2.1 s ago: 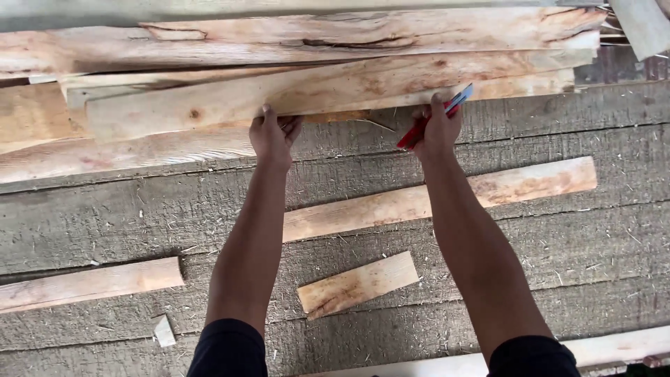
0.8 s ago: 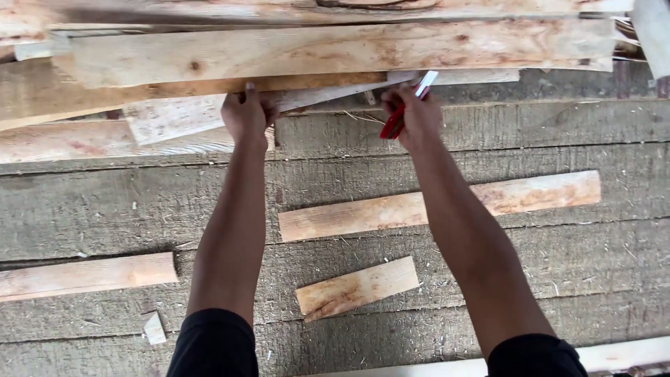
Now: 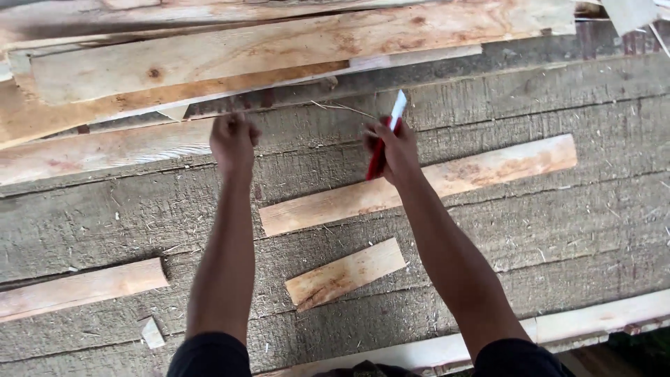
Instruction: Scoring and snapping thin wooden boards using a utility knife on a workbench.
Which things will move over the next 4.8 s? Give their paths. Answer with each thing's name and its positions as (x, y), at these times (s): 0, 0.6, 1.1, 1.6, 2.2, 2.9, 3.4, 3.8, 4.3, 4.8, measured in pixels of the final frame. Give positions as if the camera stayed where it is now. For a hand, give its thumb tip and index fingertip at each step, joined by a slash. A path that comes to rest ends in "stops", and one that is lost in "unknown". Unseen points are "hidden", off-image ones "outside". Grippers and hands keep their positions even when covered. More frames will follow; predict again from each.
red utility knife: (386, 134) (442, 223) (470, 252) (487, 329) (566, 308) (577, 277) (564, 274) (543, 282) (565, 257) outside
medium veneer strip with reddish mottling: (421, 184) (444, 185) (499, 209) (528, 283) (587, 251) (597, 213) (588, 212) (549, 224) (580, 200) outside
left hand: (241, 117)/(243, 120) (280, 222)/(273, 214) (339, 258)/(343, 247) (353, 300)/(358, 292) (421, 290)/(425, 284) (441, 298)/(444, 292) (428, 294)/(432, 289) (404, 278)/(406, 270) (449, 254)/(454, 247) (571, 166)/(577, 158)
right hand: (375, 123)/(380, 119) (436, 210)/(442, 209) (466, 240)/(477, 239) (490, 317)/(496, 319) (568, 295)/(574, 297) (582, 261)/(581, 262) (570, 257)/(568, 257) (542, 267)/(548, 268) (567, 243)/(573, 236) outside

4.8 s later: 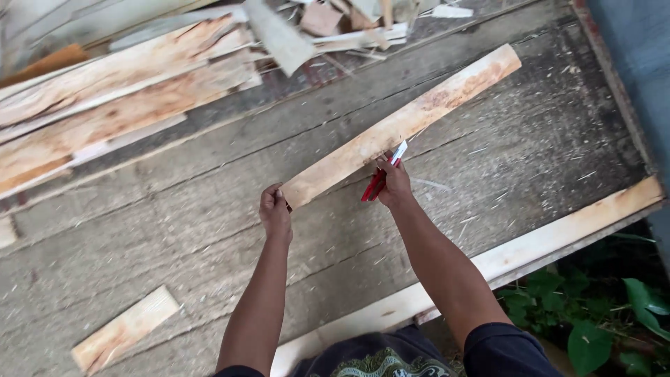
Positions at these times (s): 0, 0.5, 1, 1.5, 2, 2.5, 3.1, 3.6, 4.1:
red utility knife: (384, 172) (424, 107) (433, 79) (429, 73) (423, 84) (421, 88) (376, 179) (322, 257) (237, 300)
medium veneer strip with reddish mottling: (403, 125) (438, 75) (457, 49) (460, 44) (459, 52) (456, 51) (431, 63) stops
left hand: (278, 191)/(281, 183) (326, 117)/(326, 110) (348, 94)/(338, 85) (347, 95)/(339, 82) (354, 106)/(345, 93) (355, 102)/(339, 87) (311, 225)/(301, 212) (259, 292)/(249, 281) (160, 331)/(151, 321)
right hand: (378, 162)/(386, 152) (418, 97)/(425, 89) (426, 73)/(433, 68) (420, 69)/(425, 59) (417, 75)/(436, 62) (414, 84)/(434, 68) (366, 179)/(372, 161) (311, 256)/(312, 247) (219, 295)/(230, 294)

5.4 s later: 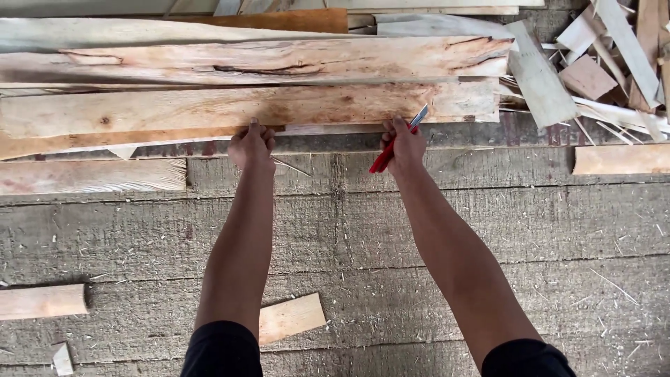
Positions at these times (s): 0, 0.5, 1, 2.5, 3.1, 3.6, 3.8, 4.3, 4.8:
red utility knife: (399, 140) (395, 132) (385, 129) (394, 215) (418, 293) (433, 313) (434, 312) (435, 304) (434, 266)
long veneer strip with round knots: (220, 108) (228, 107) (223, 108) (273, 191) (295, 211) (300, 226) (300, 224) (304, 222) (324, 209)
left hand: (252, 120)/(254, 128) (251, 118)/(254, 128) (246, 115)/(241, 126) (260, 223)/(256, 222) (223, 318)/(255, 278) (247, 336)/(273, 291) (256, 314)/(274, 288) (271, 299)/(285, 278) (296, 249)/(293, 242)
right hand: (395, 116)/(400, 123) (393, 111)/(395, 117) (380, 109)/(383, 115) (408, 185)/(401, 198) (435, 275)/(438, 268) (453, 292)/(448, 291) (457, 292)/(451, 292) (452, 280)/(449, 284) (443, 244)/(446, 248)

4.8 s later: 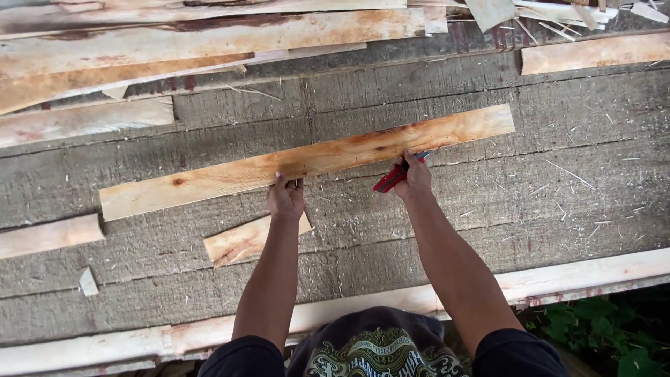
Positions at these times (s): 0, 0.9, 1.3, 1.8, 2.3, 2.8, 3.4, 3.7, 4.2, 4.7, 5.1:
red utility knife: (401, 172) (416, 118) (413, 117) (409, 115) (409, 120) (424, 171) (417, 194) (420, 193) (423, 196) (421, 201) (379, 223)
long veneer strip with round knots: (311, 160) (329, 97) (327, 91) (323, 90) (313, 102) (367, 148) (455, 173) (462, 181) (463, 183) (450, 179) (405, 180)
left hand: (279, 173)/(277, 169) (301, 109)/(304, 113) (301, 103)/(308, 112) (302, 103)/(309, 112) (293, 116)/(299, 122) (283, 162)/(281, 161) (256, 196)/(271, 193) (277, 205)/(271, 199) (277, 211)/(273, 193) (262, 213)/(267, 195) (293, 217)/(295, 210)
right hand: (406, 150)/(410, 154) (420, 103)/(425, 105) (414, 102)/(419, 104) (409, 99)/(411, 98) (414, 96)/(414, 103) (427, 147)/(428, 156) (431, 173)/(427, 176) (441, 177)/(431, 174) (441, 178)/(434, 174) (427, 176)/(427, 185) (373, 201)/(376, 202)

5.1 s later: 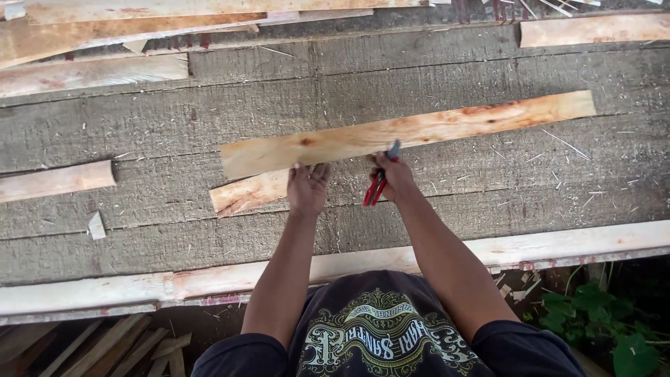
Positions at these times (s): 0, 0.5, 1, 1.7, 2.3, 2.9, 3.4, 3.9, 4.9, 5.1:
red utility knife: (382, 173) (409, 169) (406, 167) (408, 169) (411, 162) (429, 91) (424, 76) (421, 75) (417, 77) (428, 106)
long veneer strip with round knots: (408, 131) (334, 151) (338, 148) (337, 142) (345, 135) (381, 82) (373, 73) (369, 71) (352, 65) (345, 66)
left hand: (299, 166)/(301, 160) (219, 178)/(227, 174) (253, 169)/(260, 166) (279, 159)/(281, 154) (285, 144)/(285, 138) (306, 80)/(310, 79) (299, 71)/(306, 72) (297, 67)/(304, 70) (297, 63)/(303, 67) (296, 59)/(302, 65)
right hand: (377, 150)/(380, 153) (414, 147)/(416, 146) (408, 148)/(412, 147) (414, 151)/(414, 150) (416, 144)/(416, 143) (436, 74)/(437, 73) (428, 57)/(429, 57) (426, 52)/(426, 58) (418, 55)/(416, 59) (429, 83)/(427, 90)

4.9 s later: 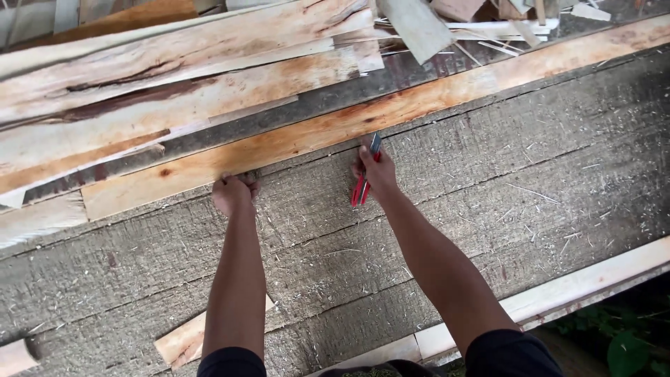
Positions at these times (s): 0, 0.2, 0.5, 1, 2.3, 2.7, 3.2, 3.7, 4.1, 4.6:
red utility knife: (366, 170) (385, 201) (425, 247) (499, 194) (511, 109) (513, 108) (465, 94) (523, 103) (521, 104) (514, 107)
long veneer strip with round knots: (293, 138) (285, 141) (276, 136) (276, 136) (275, 159) (270, 162) (267, 163) stops
medium veneer strip with reddish mottling: (586, 48) (586, 48) (586, 48) (586, 48) (586, 48) (586, 48) (586, 48) (614, 42) (612, 41) (608, 40)
left hand: (225, 176)/(234, 177) (223, 175)/(232, 177) (263, 185)/(259, 183) (433, 155)/(416, 132) (459, 110)/(461, 89) (456, 111)/(454, 92) (453, 111)/(452, 93) (457, 111)/(455, 92) (457, 111)/(457, 91) (453, 112)/(450, 94)
right hand: (362, 147)/(360, 148) (380, 178)/(380, 180) (424, 232)/(425, 227) (494, 173)/(492, 173) (503, 93)/(500, 92) (517, 84)/(506, 95) (465, 101)/(465, 107) (520, 86)/(538, 72) (517, 88)/(534, 71) (515, 92)/(514, 80)

